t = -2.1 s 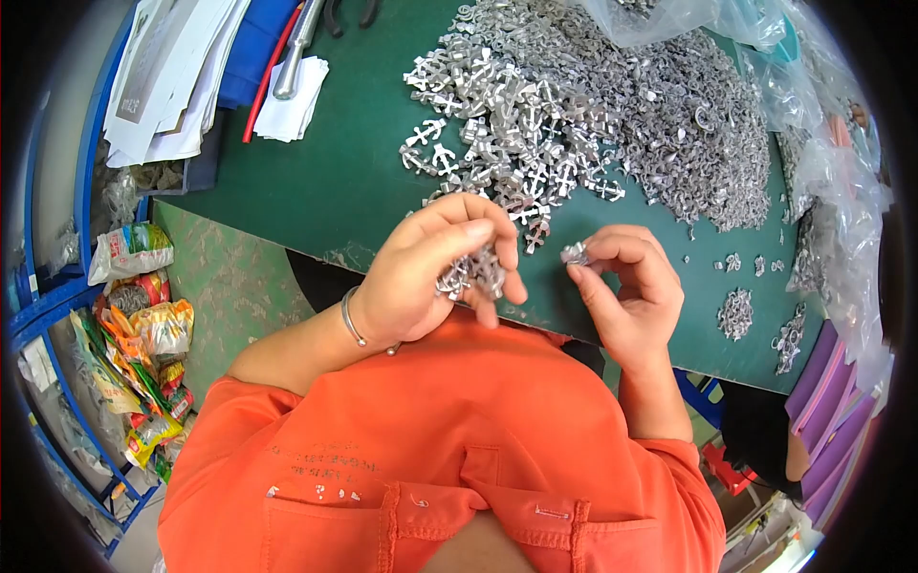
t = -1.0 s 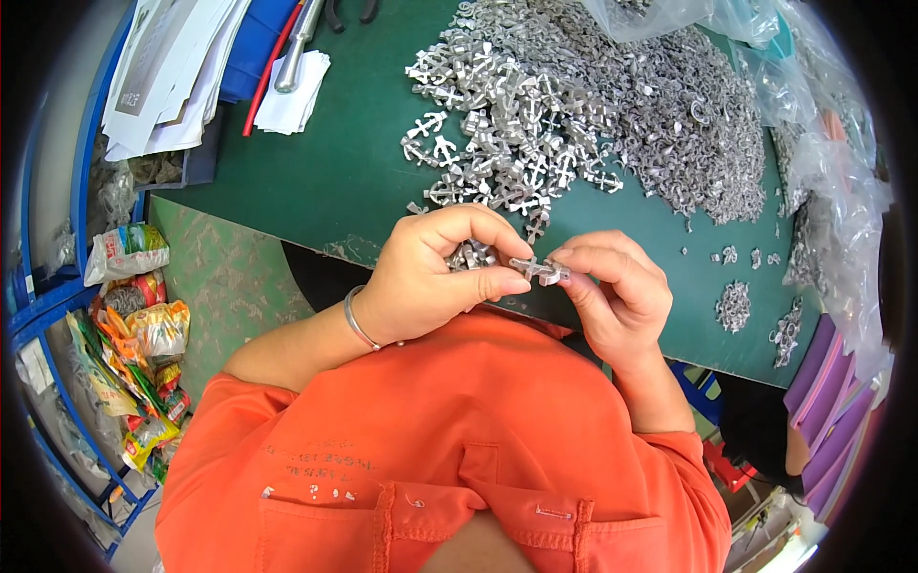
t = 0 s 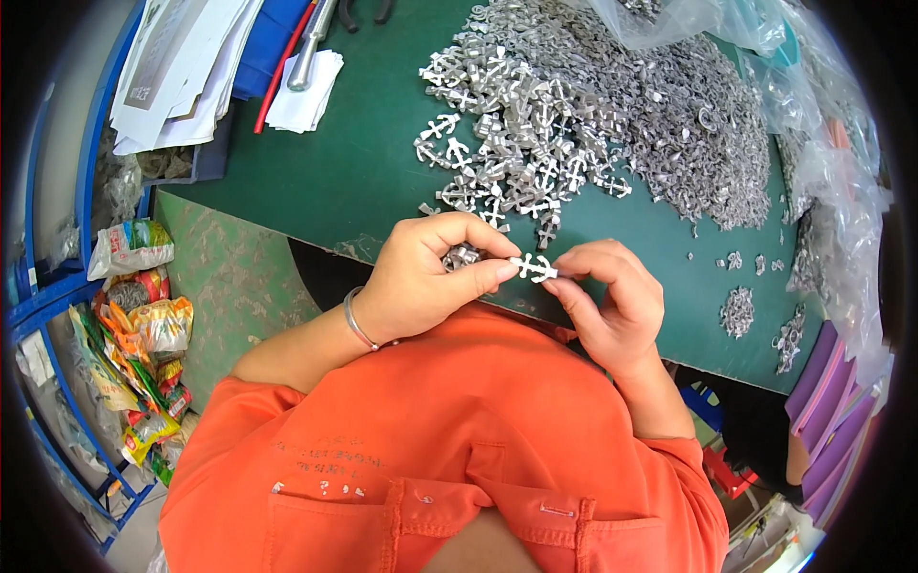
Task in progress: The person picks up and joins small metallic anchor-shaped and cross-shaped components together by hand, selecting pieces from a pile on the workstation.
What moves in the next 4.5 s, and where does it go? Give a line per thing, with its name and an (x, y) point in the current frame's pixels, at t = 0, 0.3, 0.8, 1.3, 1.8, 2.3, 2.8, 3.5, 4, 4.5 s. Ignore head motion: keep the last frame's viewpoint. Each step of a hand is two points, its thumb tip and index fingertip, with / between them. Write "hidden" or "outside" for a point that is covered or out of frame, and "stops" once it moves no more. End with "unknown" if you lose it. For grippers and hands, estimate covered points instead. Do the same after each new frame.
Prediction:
handful of metal anchors: (460, 258) (464, 258) (454, 266) (474, 255) (472, 252) (468, 248) (501, 270) hidden hidden hidden
metal anchor piece: (535, 268) (537, 264) (467, 278) hidden hidden hidden hidden hidden hidden hidden
metal anchor piece: (546, 232) (546, 232) (546, 232) (540, 258) (539, 257) (542, 260) hidden hidden hidden hidden
metal anchor piece: hidden hidden hidden hidden hidden hidden hidden (623, 205) (584, 201) (577, 206)
left hand: (504, 270)/(506, 258) (503, 269)/(505, 258) (467, 237)/(481, 231) (515, 267)/(519, 249) (511, 264)/(513, 251) (509, 259)/(511, 244) (521, 232)/(543, 243) outside (563, 206)/(572, 193) (545, 203)/(558, 189)
right hand: (552, 279)/(563, 271) (560, 279)/(587, 276) (551, 240)/(576, 221) (555, 272)/(569, 269) (568, 264)/(565, 249) (562, 279)/(592, 254) (622, 226)/(626, 212) (636, 221)/(638, 204) (597, 221)/(610, 203) (602, 231)/(630, 231)

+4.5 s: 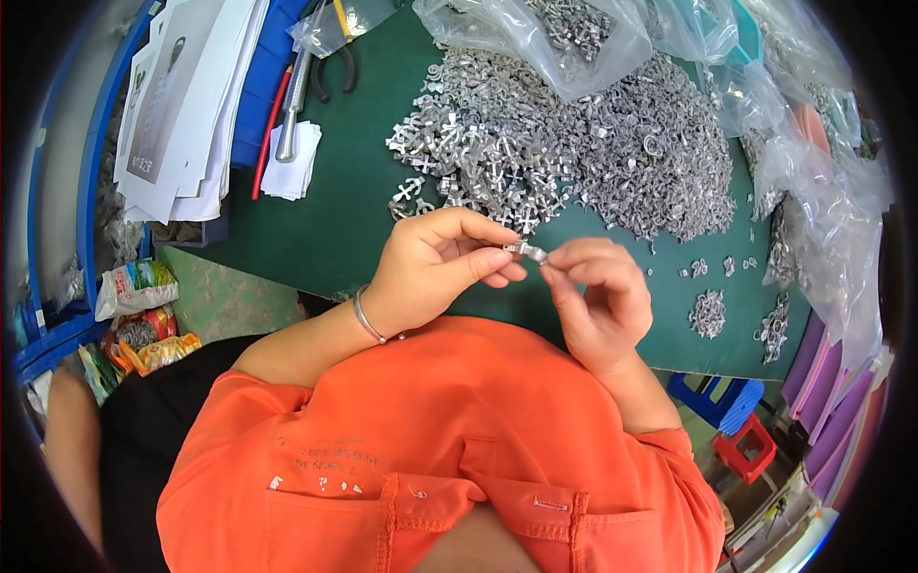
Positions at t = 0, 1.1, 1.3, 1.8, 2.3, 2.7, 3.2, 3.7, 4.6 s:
metal anchor piece: hidden (523, 245) (523, 248) (658, 175) hidden hidden hidden hidden hidden
metal anchor piece: hidden hidden hidden (533, 255) (533, 255) (530, 264) (517, 268) (521, 268) hidden
handful of metal anchors: hidden (457, 248) (456, 250) (457, 253) (459, 256) (460, 259) (450, 262) (453, 267) (461, 251)
left hand: (499, 252)/(510, 238) (496, 253)/(496, 244) (497, 255)/(496, 248) (485, 245)/(479, 256) (446, 215)/(447, 230) (495, 275)/(497, 259) (490, 275)/(489, 263) (496, 278)/(495, 266) (495, 252)/(493, 259)
right hand: (551, 270)/(570, 270) (539, 252)/(536, 228) (538, 254)/(534, 233) (683, 158)/(677, 153) (608, 200)/(603, 198) (541, 277)/(548, 263) (530, 280)/(545, 264) (544, 272)/(542, 260) (549, 225)/(561, 205)

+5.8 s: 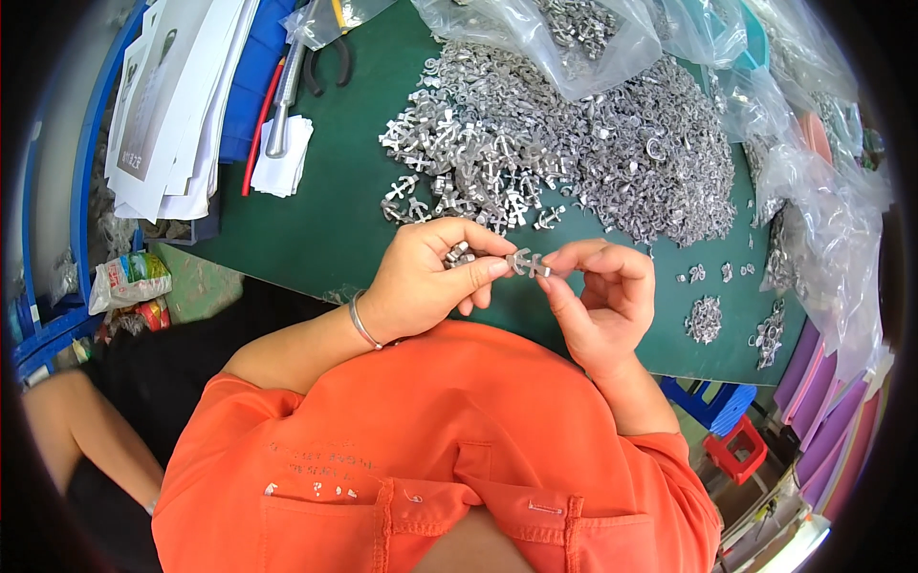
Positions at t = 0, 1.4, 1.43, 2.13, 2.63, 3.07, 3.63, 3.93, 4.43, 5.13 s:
handful of metal anchors: (459, 256) (462, 242) (463, 245) (457, 247) (449, 275) (437, 240) (441, 250) (446, 247) (450, 240) (450, 240)
metal anchor piece: (549, 218) (545, 238) (543, 241) (527, 253) hidden hidden hidden hidden hidden hidden
metal anchor piece: hidden hidden hidden hidden hidden (516, 219) (511, 253) (517, 256) hidden hidden
left hand: (501, 264)/(507, 251) (500, 251)/(507, 238) (503, 253)/(509, 238) (504, 263)/(505, 242) (468, 238)/(493, 234) (478, 243)/(479, 230) (486, 261)/(486, 246) (490, 251)/(490, 242) (480, 240)/(477, 248) (485, 239)/(492, 239)
right hand: (546, 277)/(590, 256) (549, 251)/(567, 232) (550, 253)/(569, 234) (540, 271)/(561, 254) (532, 254)/(536, 251) (530, 232)/(536, 226) (532, 266)/(538, 254) (536, 273)/(566, 255) (544, 209)/(557, 202) (525, 270)/(529, 260)

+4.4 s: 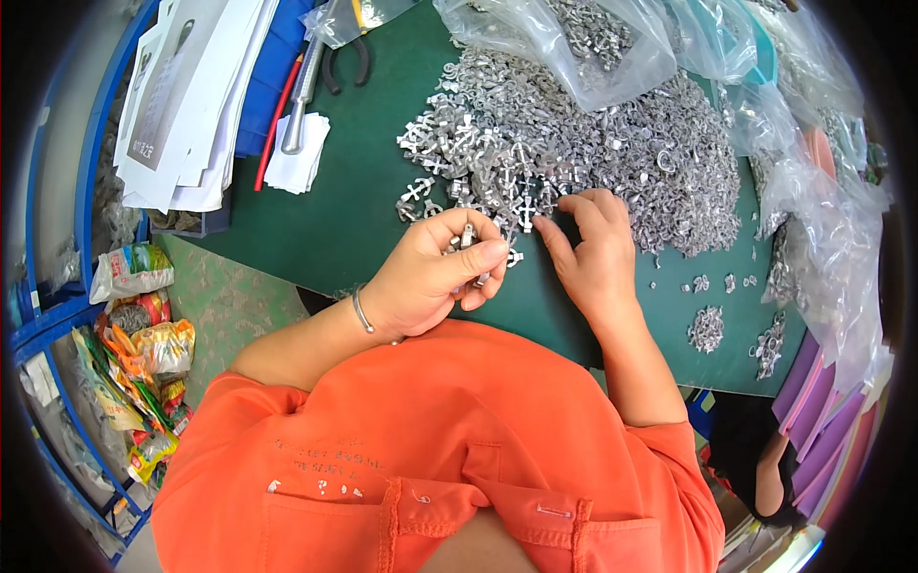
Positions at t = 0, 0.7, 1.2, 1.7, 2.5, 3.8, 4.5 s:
metal anchor piece: hidden hidden hidden hidden (554, 244) (546, 264) hidden
left hand: (495, 245)/(492, 253) (499, 244)/(506, 244) (498, 255)/(510, 242) (498, 253)/(514, 253) outside/(603, 4) (518, 265)/(528, 254) (518, 260)/(523, 254)
right hand: (556, 217)/(569, 210) (537, 276)/(541, 266) (555, 268)/(557, 260) (547, 288)/(566, 279) (569, 256)/(571, 236) (566, 274)/(589, 268) (577, 232)/(583, 225)

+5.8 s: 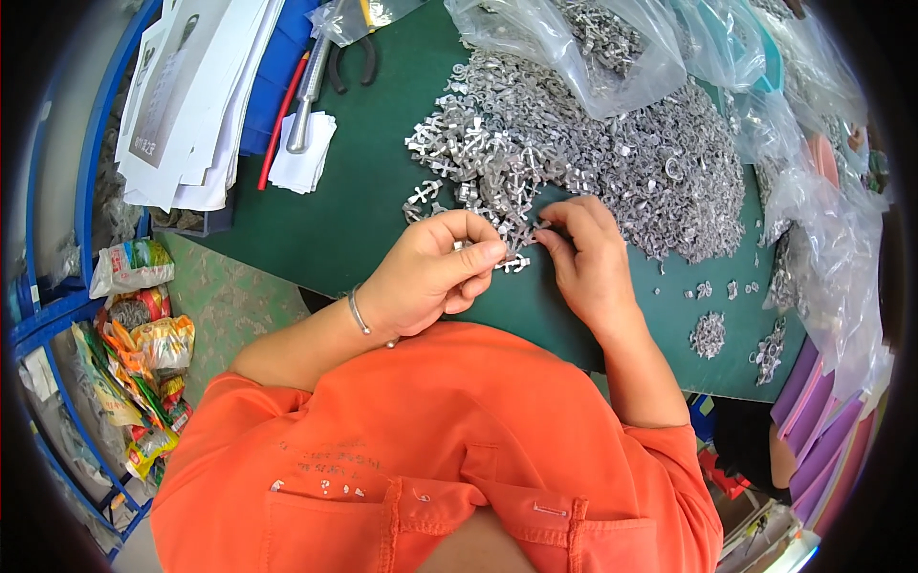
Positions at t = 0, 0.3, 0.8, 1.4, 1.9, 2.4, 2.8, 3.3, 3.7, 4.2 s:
metal anchor piece: (531, 231) (542, 256) (542, 265) hidden hidden hidden hidden hidden hidden hidden
handful of metal anchors: hidden (472, 261) (465, 255) (464, 257) (475, 253) (466, 255) (487, 259) (482, 250) (474, 254) (485, 278)
metal anchor piece: hidden (576, 198) (576, 198) (576, 198) (576, 198) (576, 198) (576, 198) (547, 244) (539, 256) hidden
left hand: (493, 245)/(494, 254) (513, 268)/(512, 258) (508, 264)/(512, 258) (461, 229)/(478, 227) (517, 262)/(515, 260) (508, 261)/(515, 254) (488, 234)/(505, 225) (517, 259)/(519, 250) (512, 259)/(519, 251) (509, 272)/(521, 268)
right hand: (549, 233)/(551, 216) (559, 256)/(567, 250) (560, 278)/(587, 264) (557, 212)/(571, 200) (555, 255)/(564, 244) (561, 276)/(582, 254) (592, 224)/(604, 217) (564, 258)/(574, 253) (557, 274)/(568, 266) (597, 219)/(603, 211)

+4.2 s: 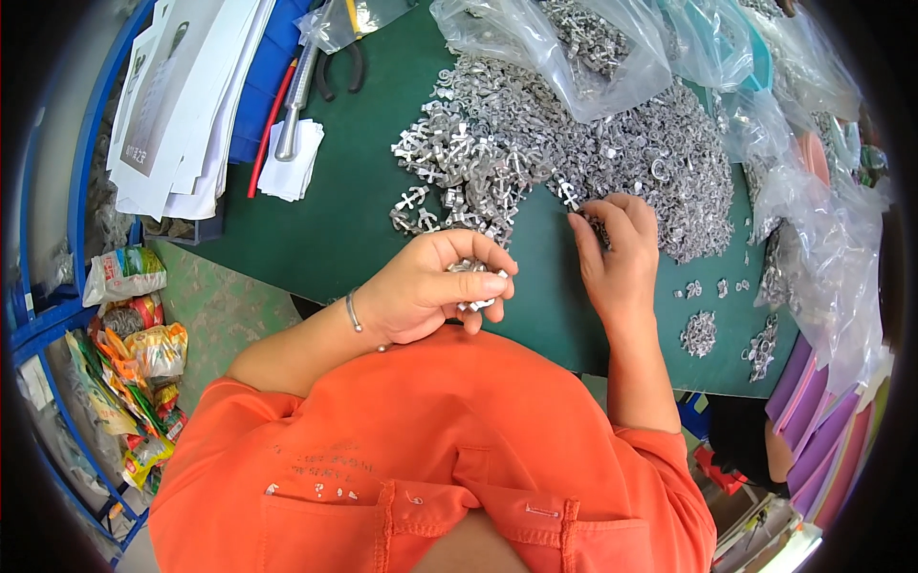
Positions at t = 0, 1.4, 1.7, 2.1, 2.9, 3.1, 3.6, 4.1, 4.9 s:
handful of metal anchors: (470, 282) (466, 284) (473, 176) hidden hidden hidden hidden hidden hidden
metal anchor piece: (568, 195) (490, 271) hidden hidden hidden hidden hidden hidden hidden
metal anchor piece: hidden hidden (494, 271) (531, 271) (520, 305) (492, 328) hidden hidden hidden
metal anchor piece: hidden hidden hidden (518, 248) (518, 248) (518, 248) (520, 252) (497, 292) hidden
left hand: (494, 276)/(506, 271) (464, 231)/(501, 243) (451, 124)/(507, 132) outside/(581, 12) (494, 302)/(506, 292) (479, 297)/(497, 294) (473, 305)/(478, 298) (464, 290)/(478, 278) (436, 283)/(441, 282)
right hand: (582, 221)/(588, 213) (536, 274)/(538, 265) (517, 279)/(529, 270) (551, 271)/(559, 270) (547, 316)/(558, 327) (534, 342)/(533, 354) (528, 265)/(538, 248) (516, 295)/(515, 280) (511, 266)/(512, 255)

